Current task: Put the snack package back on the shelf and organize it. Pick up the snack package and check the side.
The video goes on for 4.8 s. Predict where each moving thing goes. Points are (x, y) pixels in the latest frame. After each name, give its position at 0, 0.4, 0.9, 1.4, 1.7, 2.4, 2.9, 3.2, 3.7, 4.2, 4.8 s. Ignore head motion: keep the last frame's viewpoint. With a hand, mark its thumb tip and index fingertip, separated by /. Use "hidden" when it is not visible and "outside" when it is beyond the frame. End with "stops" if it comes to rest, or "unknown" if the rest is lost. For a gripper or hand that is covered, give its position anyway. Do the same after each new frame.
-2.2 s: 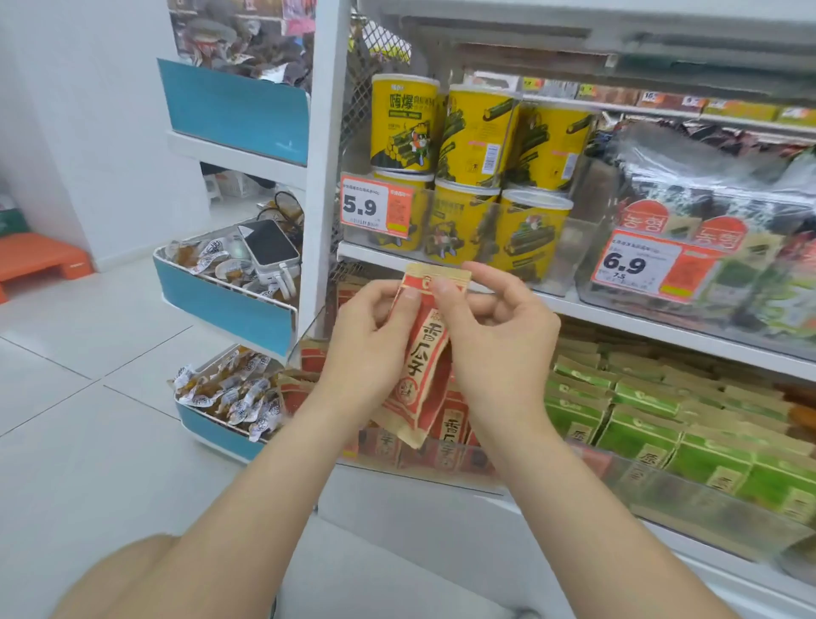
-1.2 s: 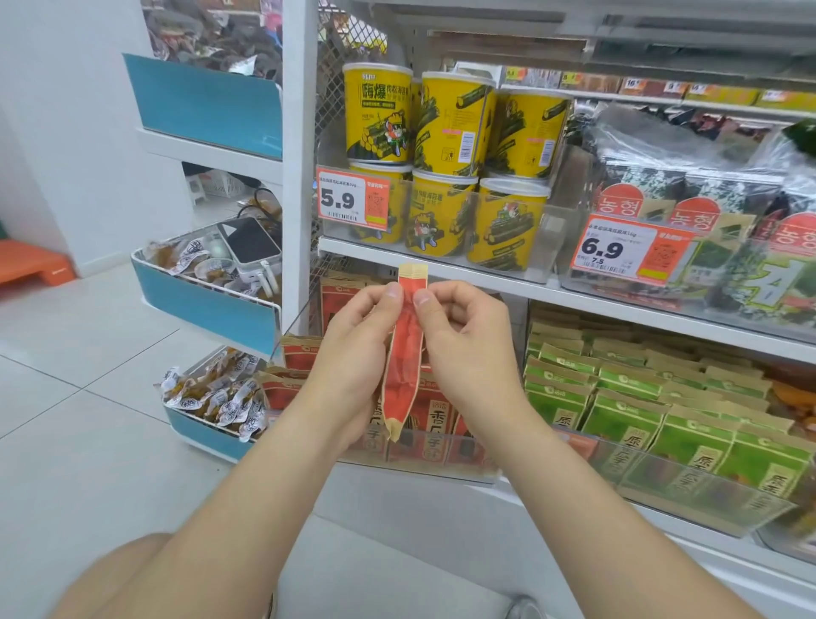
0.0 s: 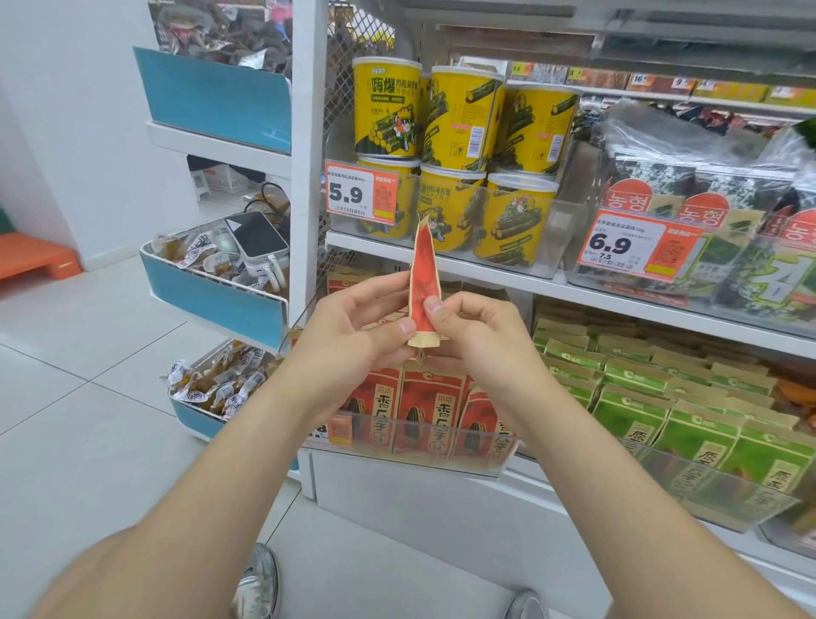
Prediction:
red and tan sunflower seed packet: (425, 286) (390, 281) (401, 273) (385, 271) (388, 285) (430, 341) (430, 374) (444, 354) (443, 366) (429, 346) (397, 285)
left hand: (411, 327)/(417, 280) (438, 327)/(372, 253) (384, 279)/(413, 305) (361, 273)/(394, 303) (366, 276)/(395, 313) (409, 295)/(431, 327) (416, 306)/(425, 306) (408, 296)/(431, 296) (418, 314)/(426, 307) (397, 299)/(401, 295) (411, 305)/(394, 302)
right hand: (430, 304)/(423, 334) (427, 294)/(396, 320) (432, 292)/(436, 321) (403, 337)/(413, 347) (400, 335)/(413, 337) (431, 309)/(418, 312) (449, 283)/(430, 304) (475, 268)/(452, 286) (419, 285)/(420, 310) (405, 303)/(394, 295) (421, 293)/(424, 317)

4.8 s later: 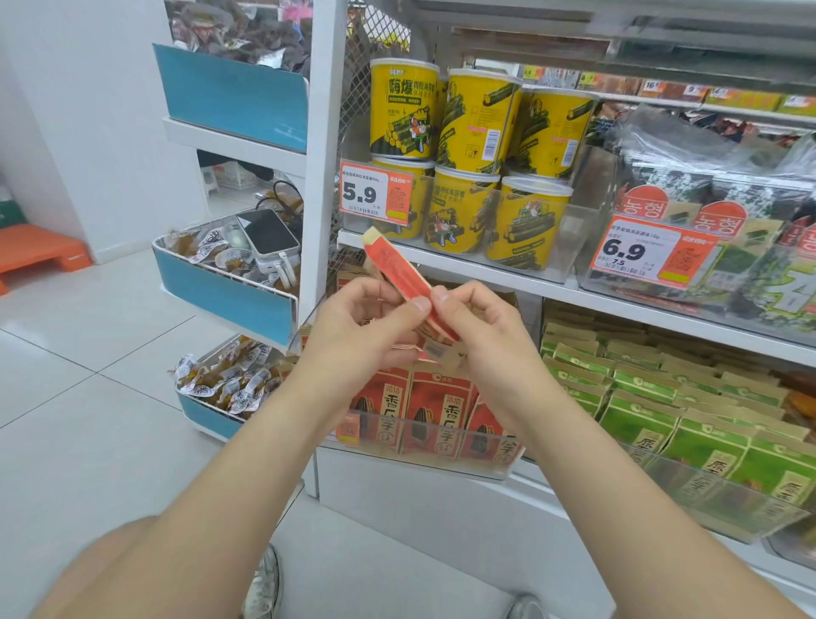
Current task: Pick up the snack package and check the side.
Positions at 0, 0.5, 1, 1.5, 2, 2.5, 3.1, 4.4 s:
red and tan sunflower seed packet: (411, 286) (395, 281) (416, 281) (424, 283) (407, 293) (415, 291) (427, 304) (432, 371)
left hand: (425, 306)/(406, 302) (416, 299)/(398, 298) (422, 305)/(432, 283) (424, 325)/(417, 280) (432, 296)/(390, 287) (436, 329)/(423, 296) (430, 348)/(439, 325) (420, 309)/(424, 350)
right hand: (434, 294)/(437, 318) (423, 300)/(407, 288) (436, 307)/(439, 330) (447, 312)/(438, 326) (443, 320)/(437, 336) (446, 331)/(436, 321) (443, 320)/(433, 308) (447, 313)/(439, 340)

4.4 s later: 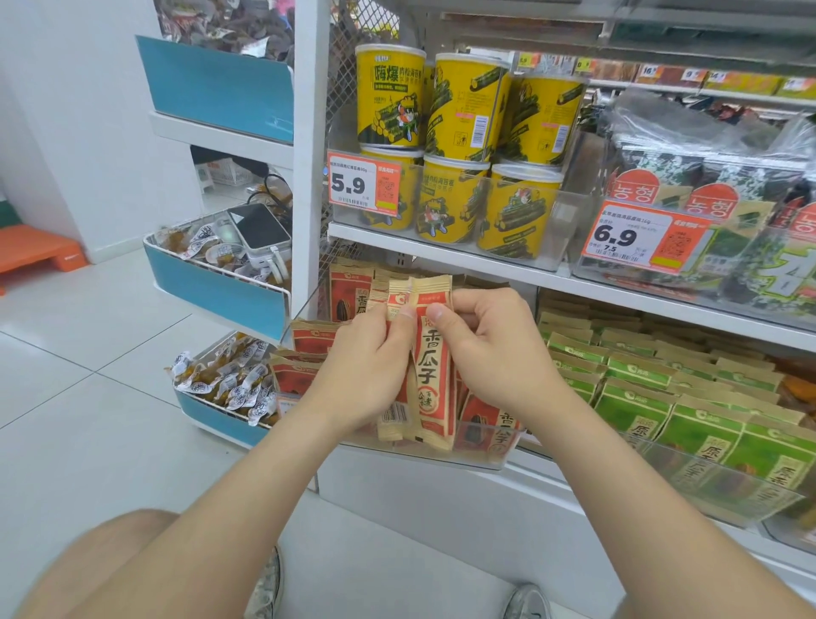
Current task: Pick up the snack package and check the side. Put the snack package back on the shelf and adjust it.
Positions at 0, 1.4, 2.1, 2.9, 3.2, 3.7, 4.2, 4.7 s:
red and tan sunflower seed packet: (422, 361) (406, 289) (396, 291) (421, 319) (381, 315) (365, 258) (354, 255) (358, 257)
left hand: (408, 299)/(414, 341) (371, 312)/(380, 301) (350, 252)/(365, 287) (396, 278)/(389, 299) (359, 283)/(379, 308) (324, 330)/(333, 299) (322, 324)/(330, 313) (329, 315)/(336, 308)
right hand: (435, 302)/(428, 330) (433, 292)/(440, 270) (422, 294)/(428, 310) (468, 278)/(467, 268) (423, 332)/(398, 283) (379, 261)/(389, 255) (369, 261)/(379, 261) (375, 264)/(382, 264)

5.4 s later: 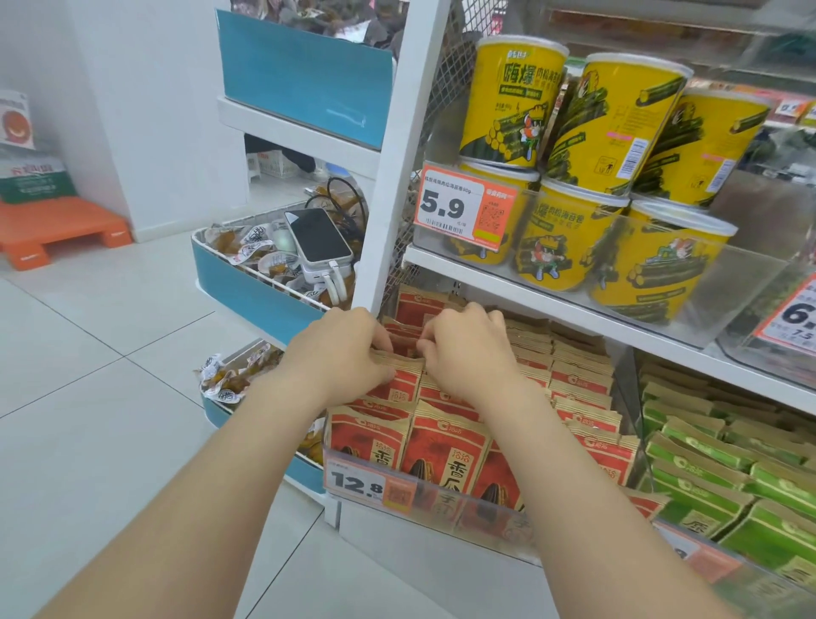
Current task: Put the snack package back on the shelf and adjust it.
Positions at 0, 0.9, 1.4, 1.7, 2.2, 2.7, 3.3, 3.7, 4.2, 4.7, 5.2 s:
red and tan sunflower seed packet: (420, 308) (391, 305) (572, 329) outside outside outside (750, 425) outside outside outside (762, 415)
left hand: (396, 367)/(396, 360) (364, 347)/(379, 359) (418, 318)/(435, 300) (593, 357)/(617, 313) (580, 329)/(584, 333) (633, 362)/(638, 349) (503, 307)/(500, 306) (617, 382)/(605, 345) (562, 389)/(584, 342) (567, 370)/(581, 345) (522, 340)/(552, 339)
right hand: (425, 337)/(424, 343) (418, 324)/(406, 321) (596, 281)/(579, 255) (632, 325)/(647, 294) (615, 359)/(597, 364) (680, 353)/(649, 363) (555, 373)/(537, 337) (637, 349)/(631, 383) (592, 387)/(583, 385) (570, 395)/(585, 383) (596, 378)/(566, 382)

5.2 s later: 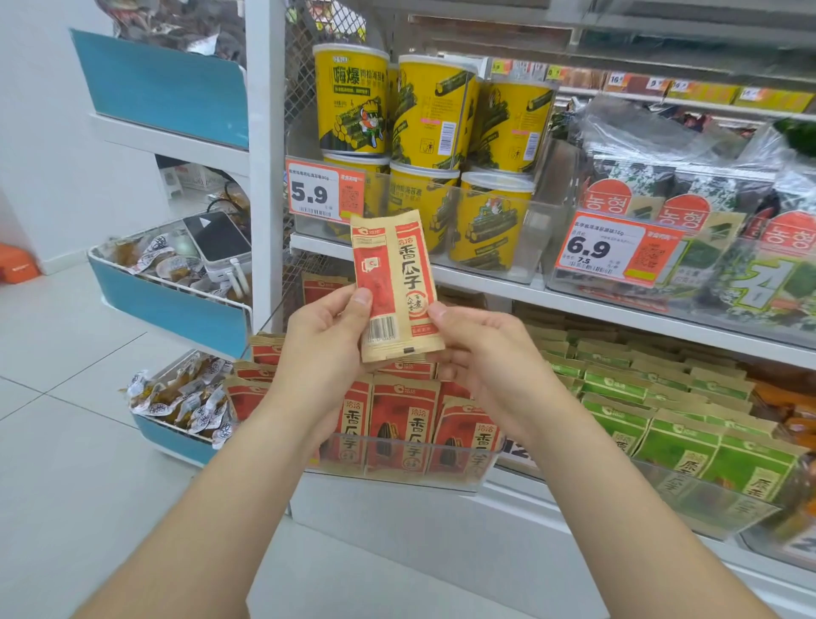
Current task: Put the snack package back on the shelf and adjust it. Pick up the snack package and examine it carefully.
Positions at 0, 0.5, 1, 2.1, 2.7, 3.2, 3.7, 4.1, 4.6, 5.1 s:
red and tan sunflower seed packet: (396, 286) (406, 280) (395, 274) (415, 319) (394, 350) (413, 359) (403, 341) (413, 366) (434, 290) (400, 285)
left hand: (367, 293)/(395, 289) (371, 300)/(377, 283) (393, 289)/(424, 310) (425, 300)/(429, 352) (421, 286)/(406, 318) (434, 290)/(415, 308) (427, 291)/(400, 286) (410, 301)/(411, 309) (429, 313)/(372, 288) (407, 295)/(401, 289)
right hand: (429, 314)/(413, 323) (425, 313)/(417, 321) (414, 344)/(402, 321) (412, 395)/(407, 400) (437, 299)/(424, 304) (439, 293)/(427, 315) (435, 302)/(429, 321) (441, 298)/(434, 319) (508, 288)/(512, 288) (412, 319)/(416, 282)

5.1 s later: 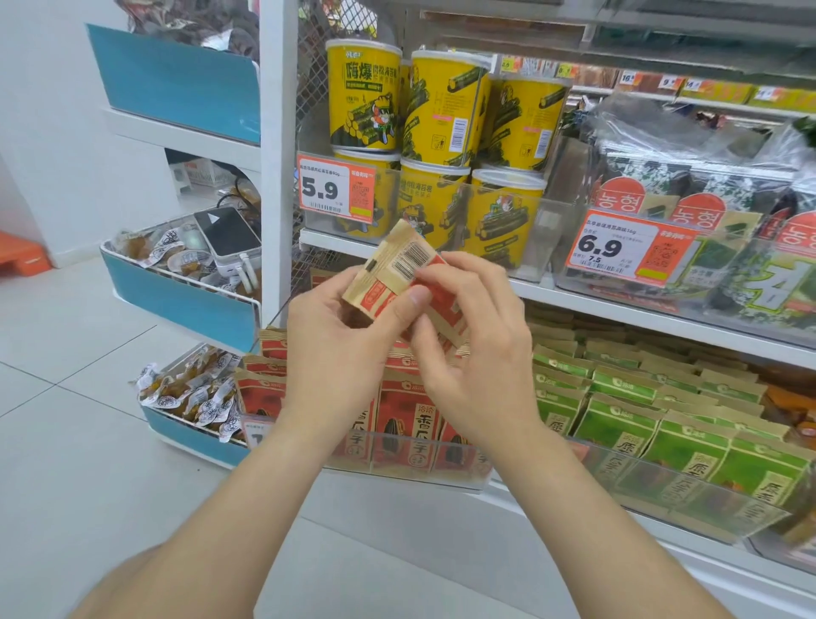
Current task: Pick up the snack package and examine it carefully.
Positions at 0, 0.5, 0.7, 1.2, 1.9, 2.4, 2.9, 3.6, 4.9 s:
red and tan sunflower seed packet: (411, 281) (436, 287) (447, 317) (419, 298) (387, 303) (379, 284) (323, 291) (317, 321) (311, 320)
red and tan sunflower seed packet: (323, 279) (323, 279) (323, 279) (323, 279) (323, 279) (323, 279) (323, 279) (323, 279) (303, 277)
left hand: (418, 291)/(411, 284) (421, 288)/(452, 293) (431, 293)/(451, 320) (372, 279)/(401, 273) (303, 249)/(348, 283) (298, 322)/(305, 304) (291, 337)/(315, 331) (296, 335)/(313, 329) (288, 339)/(293, 335)
right hand: (422, 315)/(426, 278) (458, 280)/(455, 270) (461, 273)/(452, 282) (403, 344)/(406, 277) (394, 314)/(405, 294) (387, 285)/(396, 278) (333, 292)/(331, 277) (333, 309)/(331, 317) (337, 269)/(317, 241)

